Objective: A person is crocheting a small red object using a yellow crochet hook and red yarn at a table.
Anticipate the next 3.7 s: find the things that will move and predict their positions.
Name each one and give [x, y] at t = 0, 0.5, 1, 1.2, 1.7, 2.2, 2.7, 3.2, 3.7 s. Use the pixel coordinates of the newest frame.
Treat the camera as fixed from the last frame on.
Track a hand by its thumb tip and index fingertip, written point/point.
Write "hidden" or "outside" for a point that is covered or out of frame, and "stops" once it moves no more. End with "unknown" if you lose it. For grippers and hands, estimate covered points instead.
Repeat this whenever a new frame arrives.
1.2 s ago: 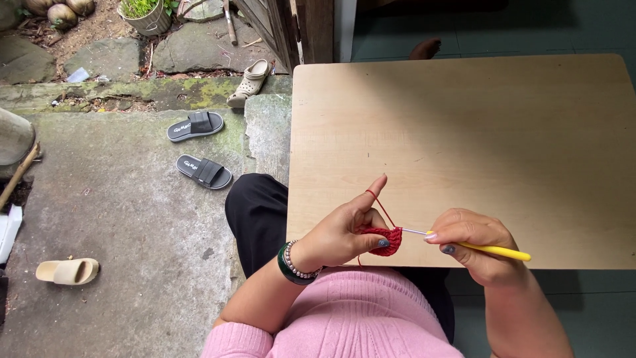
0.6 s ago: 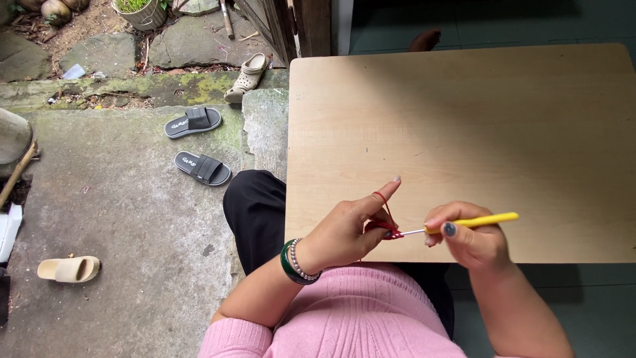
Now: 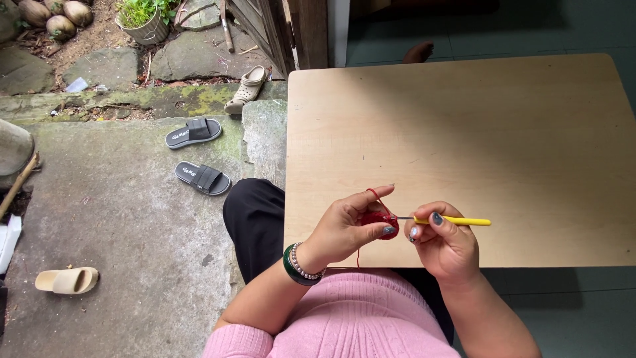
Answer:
yellow crochet hook: [441, 220] [444, 236] [430, 258] [431, 260] [412, 209] [411, 203] stops
small red crochet piece with yarn: [380, 225] [379, 230] [377, 225] [379, 231] [366, 199] stops
left hand: [392, 230]/[393, 188] [392, 231]/[387, 180] [387, 224]/[381, 173] [390, 231]/[385, 177] [377, 199]/[366, 161] [379, 199]/[374, 169] [378, 198]/[378, 179] [375, 194]/[376, 186] [375, 193]/[377, 180]
right hand: [433, 216]/[418, 211] [431, 236]/[417, 228] [415, 258]/[403, 249] [415, 259]/[404, 249] [415, 206]/[400, 196] [421, 193]/[398, 189] [424, 189]/[395, 188] [412, 193]/[399, 186] [417, 191]/[397, 187]

